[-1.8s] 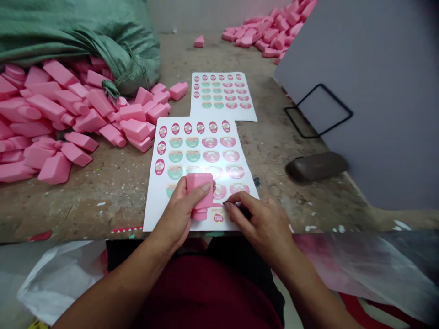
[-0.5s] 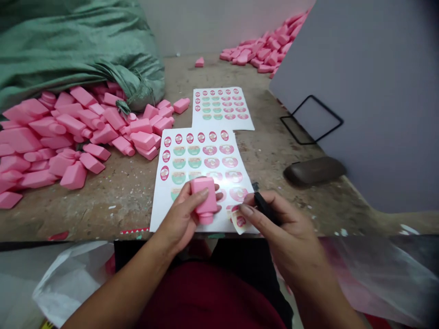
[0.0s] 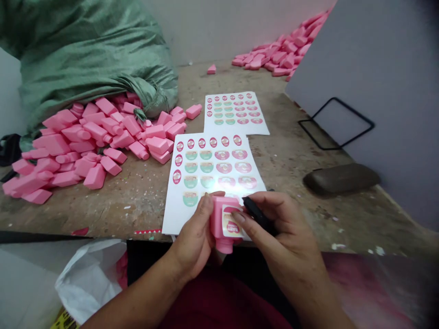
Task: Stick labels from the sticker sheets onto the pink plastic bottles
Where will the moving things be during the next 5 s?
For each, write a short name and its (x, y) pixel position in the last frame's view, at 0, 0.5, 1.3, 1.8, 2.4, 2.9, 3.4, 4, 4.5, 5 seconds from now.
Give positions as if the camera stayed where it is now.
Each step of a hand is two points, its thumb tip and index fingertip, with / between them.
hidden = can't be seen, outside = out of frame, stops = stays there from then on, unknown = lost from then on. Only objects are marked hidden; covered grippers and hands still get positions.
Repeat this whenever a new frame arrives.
pink plastic bottle: (225, 223) (224, 221) (206, 232) hidden hidden hidden hidden hidden hidden hidden
pink plastic bottle: (95, 177) (95, 177) (95, 177) (95, 177) (111, 181) (229, 194) (231, 197) (232, 198) (224, 193) (234, 204)
black tweezers: (259, 215) (253, 216) (250, 205) (257, 204) (265, 202) (277, 226) (275, 223) (273, 222) (277, 240) (271, 227)
pink and cream label: (232, 222) (230, 223) (209, 226) hidden hidden hidden hidden hidden hidden hidden
left hand: (209, 191)/(224, 194) (220, 198)/(225, 195) (220, 247)/(205, 208) (94, 196)/(87, 187) (119, 174)/(113, 172) (252, 195)/(236, 179) (245, 188)/(241, 183) (245, 190)/(238, 185) (231, 182)/(231, 182) (241, 193)/(234, 185)
right hand: (239, 213)/(246, 205) (238, 212)/(239, 207) (231, 207)/(242, 212) unknown

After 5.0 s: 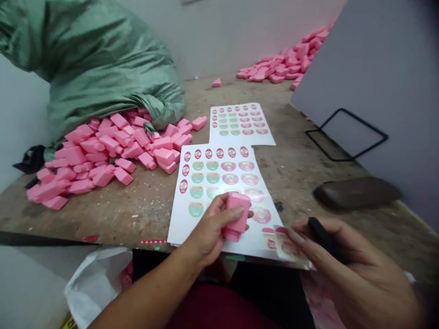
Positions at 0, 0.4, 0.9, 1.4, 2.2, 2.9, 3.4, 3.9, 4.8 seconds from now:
pink plastic bottle: (236, 216) (225, 234) (229, 237) (233, 237) (231, 235) (227, 249) (88, 311) hidden hidden
pink plastic bottle: (123, 175) (123, 175) (123, 175) (123, 175) (123, 175) (123, 175) (123, 175) (121, 177) (266, 261)
black tweezers: (274, 241) (267, 227) (265, 223) (257, 226) (255, 228) (266, 225) (280, 219) (292, 215) (298, 241)
pink and cream label: (251, 239) (249, 241) (246, 238) (237, 236) (237, 236) (229, 243) hidden hidden hidden
left hand: (242, 206)/(236, 196) (228, 218)/(227, 208) (233, 218)/(228, 203) (214, 203)/(229, 207) (237, 222)/(229, 206) (250, 265)/(228, 213) (107, 262)/(113, 244) (126, 177)/(127, 173) (257, 271)/(272, 245)

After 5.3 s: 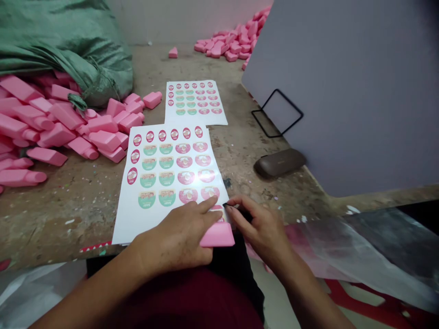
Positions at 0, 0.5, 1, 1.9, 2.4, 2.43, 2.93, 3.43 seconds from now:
pink plastic bottle: (217, 236) (215, 236) (194, 195) (197, 219) (197, 218) (197, 218) (191, 219) (53, 313)
black tweezers: (241, 212) (238, 212) (240, 233) (228, 210) (223, 206) (223, 206) (237, 199) (217, 232)
pink and cream label: (219, 215) (219, 215) (219, 217) (202, 220) (201, 215) (201, 215) (191, 213) hidden
left hand: (204, 249)/(221, 219) (203, 251)/(222, 218) (207, 195)/(203, 192) (179, 191)/(197, 192) (180, 192)/(198, 191) (180, 192)/(197, 192) (206, 225)/(194, 202) (52, 323)/(53, 265)
right hand: (230, 208)/(227, 208) (230, 207)/(224, 207) (226, 234)/(219, 215) (207, 207)/(217, 193) (204, 205)/(212, 192) (204, 205)/(212, 192) (213, 194)/(218, 194) (206, 230)/(202, 220)

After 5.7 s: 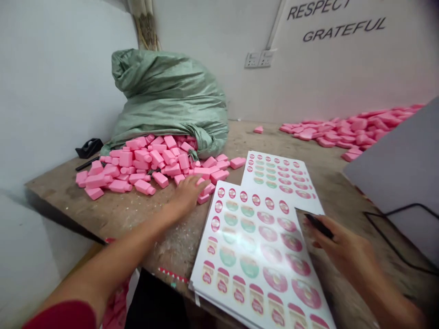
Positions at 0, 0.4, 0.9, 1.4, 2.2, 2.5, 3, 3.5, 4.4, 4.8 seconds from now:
pink plastic bottle: (204, 187) (213, 186) (223, 264) (227, 262) (228, 261) (227, 260) (226, 260) (227, 259) (246, 293) (243, 301)
black tweezers: hidden (318, 295) (277, 293) (266, 298) (267, 296) (262, 293) (271, 295) (287, 299) (288, 306) (287, 297)
pink and cream label: (239, 290) (239, 290) (239, 290) (239, 290) (239, 290) (239, 290) (239, 290) (254, 288) (246, 290) (242, 290)
left hand: (196, 194)/(207, 187) (213, 194)/(214, 181) (229, 253)/(226, 243) (236, 255)/(225, 241) (239, 257)/(228, 242) (236, 255)/(228, 241) (235, 254)/(227, 242) (236, 254)/(228, 243) (244, 259)/(246, 258) (262, 309)/(246, 273)

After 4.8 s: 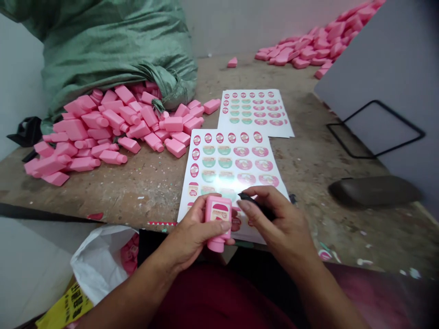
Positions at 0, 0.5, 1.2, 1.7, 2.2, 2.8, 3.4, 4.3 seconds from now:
pink plastic bottle: (218, 222) (110, 273) hidden hidden hidden hidden hidden hidden
pink plastic bottle: (113, 157) (113, 157) (110, 161) (198, 182) (200, 184) (193, 182) (191, 181) (211, 210)
black tweezers: (257, 206) (242, 206) (242, 218) (227, 209) (227, 208) (230, 208) (239, 207) (248, 203)
pink and cream label: hidden (204, 211) (204, 211) (204, 211) (204, 211) (204, 211) (209, 210) (214, 209)
left hand: (235, 221)/(223, 201) (115, 275)/(131, 232) (122, 163)/(111, 158) (200, 180)/(197, 170) (199, 180)/(196, 172) (195, 178)/(194, 171) (194, 178)/(193, 171) (197, 183)/(212, 184)
right hand: (237, 201)/(238, 196) (225, 208)/(228, 198) (230, 213)/(227, 212) (219, 203)/(219, 206) (219, 203)/(220, 207) (220, 204)/(221, 206) (216, 202)/(227, 212) (221, 196)/(227, 206)

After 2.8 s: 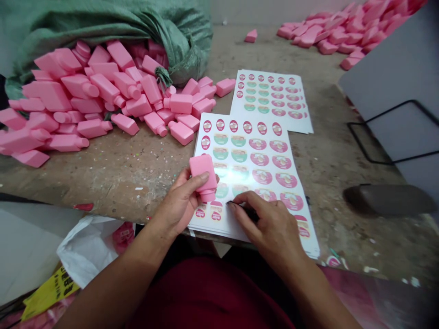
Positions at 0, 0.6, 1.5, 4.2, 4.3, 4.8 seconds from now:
pink plastic bottle: (204, 176) (201, 176) (227, 214) hidden hidden hidden
pink plastic bottle: (67, 143) (67, 143) (67, 143) hidden (144, 165) (240, 193)
black tweezers: (245, 209) (261, 213) (279, 213) (305, 220) (299, 226) (282, 225)
pink and cream label: (216, 212) (223, 213) (235, 216) hidden hidden hidden
left hand: (209, 174)/(206, 164) (207, 173)/(204, 164) (217, 183)/(230, 182) unknown
right hand: (233, 204)/(233, 206) (233, 204)/(244, 216) (246, 200)/(249, 211) (291, 212)/(278, 212) (283, 218)/(273, 215) (271, 217)/(266, 218)

